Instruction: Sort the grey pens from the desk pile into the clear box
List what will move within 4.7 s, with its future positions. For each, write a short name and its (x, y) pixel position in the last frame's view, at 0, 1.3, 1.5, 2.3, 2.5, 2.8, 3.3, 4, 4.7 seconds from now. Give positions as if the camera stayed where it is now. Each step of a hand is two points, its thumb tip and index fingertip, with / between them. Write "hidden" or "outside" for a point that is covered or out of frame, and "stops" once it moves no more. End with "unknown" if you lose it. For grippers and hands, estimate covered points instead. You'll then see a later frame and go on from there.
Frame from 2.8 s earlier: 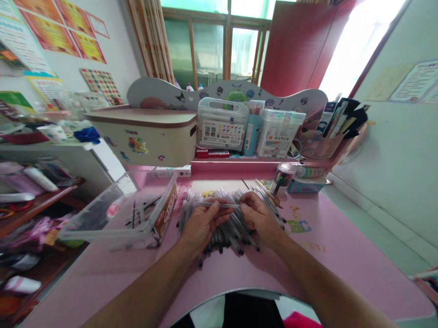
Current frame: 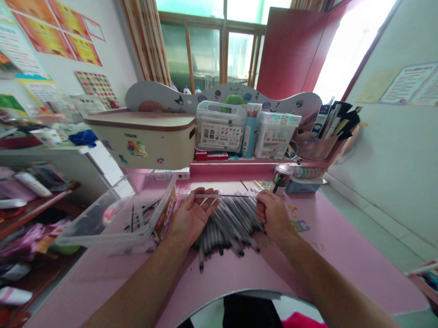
grey pen: (209, 196) (222, 228) (225, 231) (159, 176) (118, 170) (140, 184) hidden hidden hidden
grey pen: hidden hidden hidden hidden hidden hidden (243, 213) (223, 204) (220, 211)
left hand: (197, 189)/(202, 190) (219, 207)/(221, 207) (226, 211)/(229, 207) (180, 182)/(181, 176) (145, 177)/(149, 170) (151, 180)/(148, 175) (228, 224)/(231, 208) (221, 203)/(219, 203) (226, 207)/(228, 212)
right hand: (256, 196)/(264, 203) (270, 185)/(245, 191) (268, 187)/(240, 193) (242, 212)/(240, 214) (238, 219)/(239, 222) (236, 222)/(238, 226) (241, 209)/(245, 209) (237, 212)/(231, 208) (231, 219)/(229, 229)

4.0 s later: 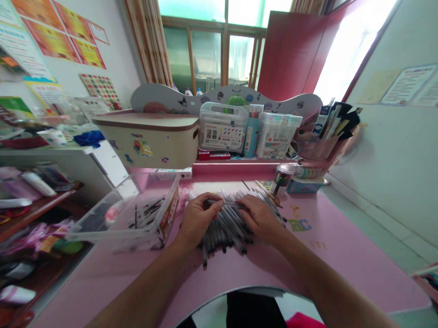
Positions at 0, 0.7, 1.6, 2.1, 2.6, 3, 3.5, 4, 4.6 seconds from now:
grey pen: (226, 203) (223, 210) (222, 209) (215, 240) (214, 233) (214, 227) (223, 206) stops
left hand: (224, 202)/(222, 202) (229, 205)/(231, 211) (228, 205)/(229, 212) (231, 211)/(233, 213) (233, 216)/(233, 220) (230, 212)/(231, 214) (228, 208)/(230, 204) (223, 203)/(225, 204) (222, 202)/(224, 202)
right hand: (240, 211)/(234, 207) (233, 217)/(232, 227) (229, 218)/(232, 229) (241, 203)/(235, 208) (237, 208)/(245, 226) (237, 204)/(245, 223) (242, 200)/(247, 215) (238, 203)/(243, 216) (241, 203)/(240, 210)

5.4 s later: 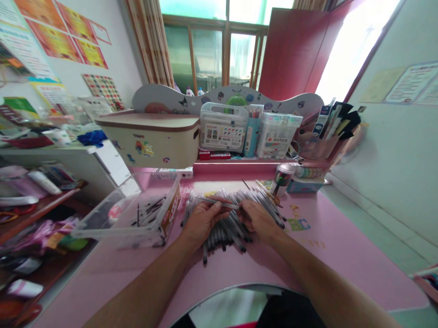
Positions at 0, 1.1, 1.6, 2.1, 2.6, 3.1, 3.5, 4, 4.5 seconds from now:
grey pen: (223, 204) (208, 199) (214, 199) (219, 218) (234, 231) (229, 228) (145, 155) hidden hidden
left hand: (224, 202)/(226, 203) (209, 192)/(212, 194) (223, 210)/(223, 200) (218, 202)/(219, 202) (235, 216)/(238, 210) (230, 214)/(231, 206) (166, 174)/(166, 163) (176, 182)/(177, 167) (234, 204)/(237, 203)
right hand: (240, 199)/(239, 212) (235, 233)/(236, 232) (235, 224)/(235, 225) (251, 191)/(244, 199) (251, 200)/(229, 203) (266, 190)/(244, 191) (237, 221)/(240, 223) (239, 220)/(239, 223) (251, 195)/(242, 204)

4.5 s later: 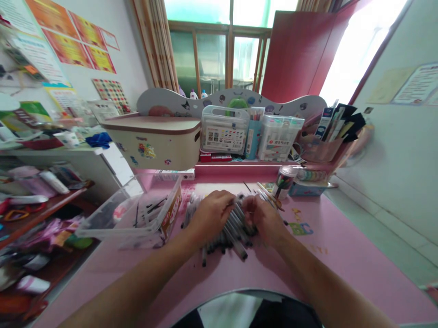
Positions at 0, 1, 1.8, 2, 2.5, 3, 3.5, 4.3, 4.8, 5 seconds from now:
grey pen: (236, 202) (224, 202) (205, 193) (194, 197) (215, 224) (229, 207) (226, 205) (224, 204) stops
left hand: (234, 206)/(237, 206) (233, 208)/(231, 206) (211, 192)/(211, 195) (201, 190)/(200, 194) (228, 217)/(232, 224) (229, 217)/(236, 205) (225, 200)/(230, 202) (222, 198)/(226, 202) stops
right hand: (252, 198)/(243, 207) (234, 215)/(228, 221) (237, 211)/(234, 206) (239, 209)/(235, 207) (241, 206)/(235, 207) (251, 196)/(251, 214) (244, 203)/(247, 216) (239, 208)/(242, 213) stops

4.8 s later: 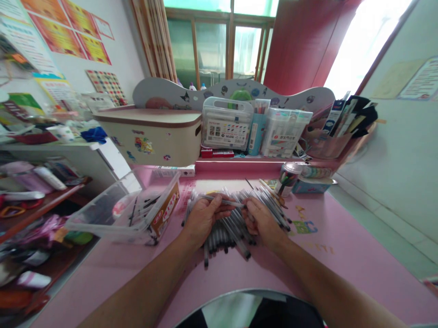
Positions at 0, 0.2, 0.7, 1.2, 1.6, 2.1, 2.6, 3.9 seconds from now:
grey pen: (226, 201) (224, 200) (219, 201) (209, 193) (223, 209) (228, 230) (238, 238) (126, 159)
left hand: (223, 195)/(228, 199) (223, 194)/(226, 198) (222, 193)/(226, 200) (196, 189)/(203, 186) (229, 202)/(229, 202) (234, 214)/(237, 214) (246, 222)/(252, 219) (144, 172)/(145, 169)
right hand: (245, 202)/(244, 211) (243, 203)/(247, 213) (246, 207)/(245, 207) (265, 199)/(268, 197) (247, 209)/(251, 207) (269, 187)/(269, 194) (272, 190)/(261, 200) (236, 225)/(237, 230)

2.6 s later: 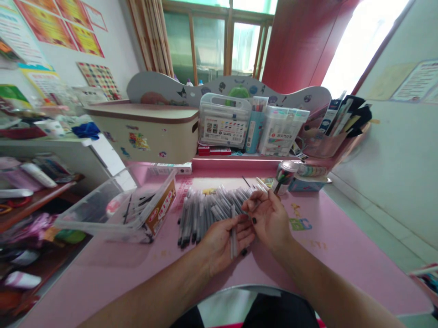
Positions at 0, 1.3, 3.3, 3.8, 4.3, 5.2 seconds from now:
grey pen: (234, 235) (120, 155) hidden hidden hidden hidden
grey pen: hidden hidden hidden (225, 218) (223, 205) (214, 212)
clear plastic box: (125, 204) (125, 204) (108, 211) (113, 213) stops
left hand: (242, 219)/(248, 217) (138, 169)/(140, 166) (157, 204)/(153, 207) (185, 211)/(188, 198) (228, 207)/(233, 207) (226, 212)/(226, 218)
right hand: (269, 188)/(257, 198) (233, 222)/(234, 227) (231, 236)/(235, 236) (234, 231)/(236, 234) (241, 211)/(237, 205) (227, 223)/(223, 235)

